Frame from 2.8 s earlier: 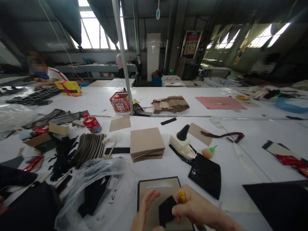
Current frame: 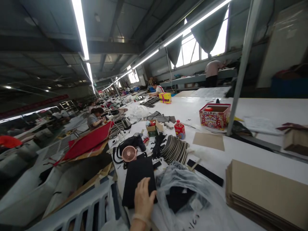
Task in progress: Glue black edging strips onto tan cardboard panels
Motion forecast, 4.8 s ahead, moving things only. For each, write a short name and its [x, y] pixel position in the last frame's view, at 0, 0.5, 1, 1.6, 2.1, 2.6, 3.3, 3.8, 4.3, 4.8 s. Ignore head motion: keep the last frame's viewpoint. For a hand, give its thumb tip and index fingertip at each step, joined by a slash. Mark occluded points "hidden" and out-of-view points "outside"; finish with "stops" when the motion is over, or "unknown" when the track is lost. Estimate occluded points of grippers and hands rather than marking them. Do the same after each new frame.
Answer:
yellow-handled glue brush: hidden hidden hidden hidden hidden hidden [259, 178] [305, 177] outside hidden
black backing sheet: [139, 182] [145, 183] outside outside hidden hidden hidden hidden hidden hidden
tan cardboard panel: [272, 192] [272, 192] [272, 192] [272, 192] [272, 192] [272, 192] [272, 192] [272, 192] [272, 192] [280, 196]
left hand: [155, 195]/[152, 183] [132, 196]/[133, 190] outside outside outside outside outside/[296, 223] [293, 228]/[293, 217] [288, 220]/[295, 215] [282, 215]/[295, 224]

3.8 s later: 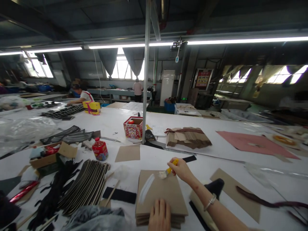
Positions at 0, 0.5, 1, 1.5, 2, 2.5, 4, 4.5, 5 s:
yellow-handled glue brush: [169, 170] [187, 212] outside outside outside outside outside outside outside
tan cardboard panel: [160, 192] [160, 192] [161, 194] outside outside outside outside outside outside
left hand: [168, 214]/[168, 203] [165, 212]/[168, 203] [161, 215]/[167, 216] outside unknown
right hand: [169, 161]/[170, 165] [186, 217]/[188, 225] outside outside outside outside outside outside outside

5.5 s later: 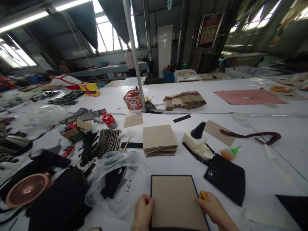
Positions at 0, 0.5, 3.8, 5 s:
yellow-handled glue brush: [204, 196] [201, 195] [183, 196] [199, 185]
black edging strip: hidden hidden [143, 202] [172, 185]
left hand: [151, 198]/[151, 203] [175, 209]/[172, 190] [126, 210]/[132, 205] [158, 179]/[154, 187]
right hand: [197, 200]/[201, 204] [199, 196]/[201, 200] [168, 204]/[167, 193] [193, 186]/[197, 191]

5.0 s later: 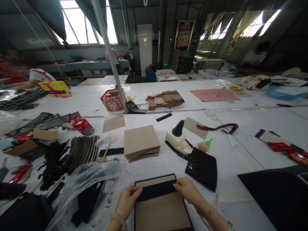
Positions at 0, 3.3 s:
yellow-handled glue brush: [181, 183] [192, 216]
black backing sheet: [26, 214] [149, 225]
left hand: [141, 187]/[137, 196] [124, 224]/outside
right hand: [176, 185]/[179, 189] [178, 217]/[184, 224]

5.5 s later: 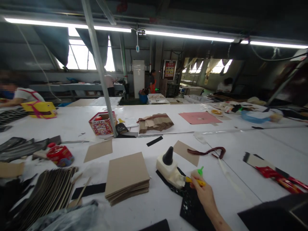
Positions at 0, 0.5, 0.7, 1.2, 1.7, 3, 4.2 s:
yellow-handled glue brush: [193, 182] [170, 176] [160, 173] [132, 166] [115, 166] [181, 179] outside
tan cardboard panel: [127, 172] [127, 172] [127, 172] [127, 172] [127, 172] [125, 171] outside

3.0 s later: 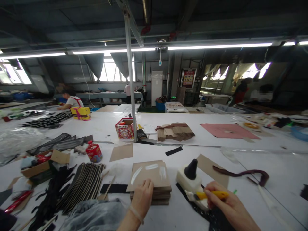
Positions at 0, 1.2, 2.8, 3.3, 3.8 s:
yellow-handled glue brush: [211, 195] outside outside outside outside
tan cardboard panel: [149, 175] outside outside outside outside
right hand: [205, 189]/[206, 198] outside outside outside outside

